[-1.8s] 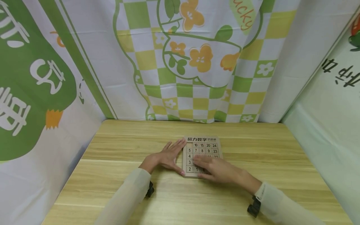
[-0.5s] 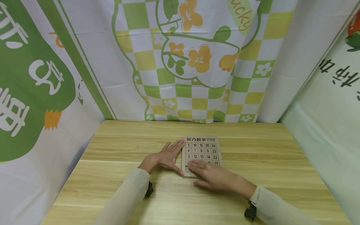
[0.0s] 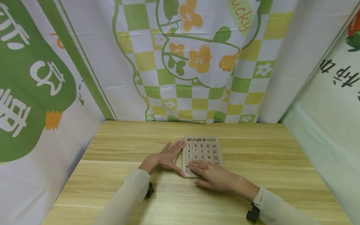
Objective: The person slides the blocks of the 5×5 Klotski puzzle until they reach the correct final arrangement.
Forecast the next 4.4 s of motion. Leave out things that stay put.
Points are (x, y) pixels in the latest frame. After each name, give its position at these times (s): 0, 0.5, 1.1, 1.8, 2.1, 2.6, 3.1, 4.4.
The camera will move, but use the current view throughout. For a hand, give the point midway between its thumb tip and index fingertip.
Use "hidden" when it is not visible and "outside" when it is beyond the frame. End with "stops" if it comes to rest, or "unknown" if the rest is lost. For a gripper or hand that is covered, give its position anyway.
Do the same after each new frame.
wooden tile 1: (196, 170) (196, 170) (196, 170) (196, 170) (194, 170) (189, 170) stops
wooden tile 6: hidden hidden (203, 170) (203, 170) (201, 170) (197, 170) stops
wooden tile 11: hidden hidden (211, 170) (211, 170) (209, 170) (203, 170) stops
wooden tile 16: hidden hidden hidden (218, 170) (216, 170) (211, 170) stops
right hand: (194, 173) (205, 172) (221, 174) (225, 177) (222, 178) (217, 178) (218, 167) (214, 153)

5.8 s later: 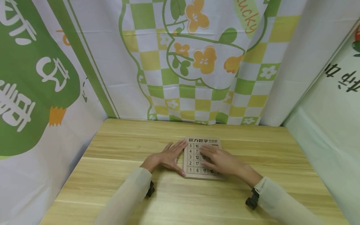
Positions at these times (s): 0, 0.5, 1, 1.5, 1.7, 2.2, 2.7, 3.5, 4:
right hand: (203, 156) (196, 154) (194, 153) (200, 153) (201, 154) (200, 159) (197, 170) (195, 178) (195, 172)

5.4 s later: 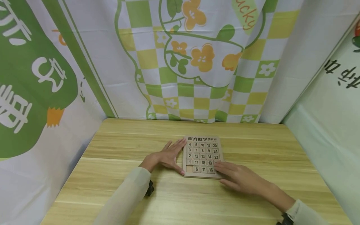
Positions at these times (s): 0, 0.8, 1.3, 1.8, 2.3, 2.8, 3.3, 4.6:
wooden tile 16: (211, 170) (208, 169) (204, 169) stops
right hand: (219, 173) (220, 177) (214, 178) (216, 172) (218, 157) (217, 153) (217, 157) (203, 154)

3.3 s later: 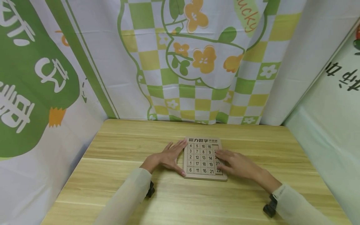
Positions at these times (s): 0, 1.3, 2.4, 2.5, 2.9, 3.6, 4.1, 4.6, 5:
right hand: (218, 159) (204, 156) (197, 153) (199, 153) (201, 153) (197, 170) (195, 181) (195, 176) (195, 173)

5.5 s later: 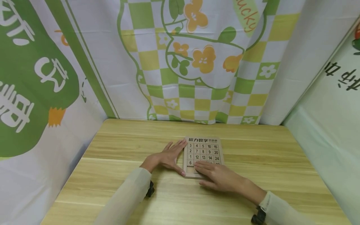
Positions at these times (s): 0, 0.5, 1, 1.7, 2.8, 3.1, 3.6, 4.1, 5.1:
right hand: (199, 173) (213, 176) (222, 179) (216, 180) (219, 163) (218, 157) (216, 154) (217, 160) (208, 157)

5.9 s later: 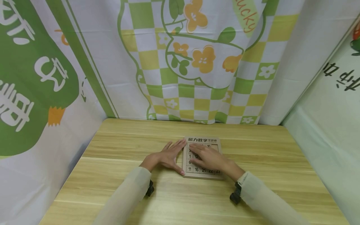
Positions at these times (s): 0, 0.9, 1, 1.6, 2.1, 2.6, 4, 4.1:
right hand: (192, 152) (199, 151) (199, 151) (196, 160) (194, 175) (194, 177) (201, 172) (204, 173)

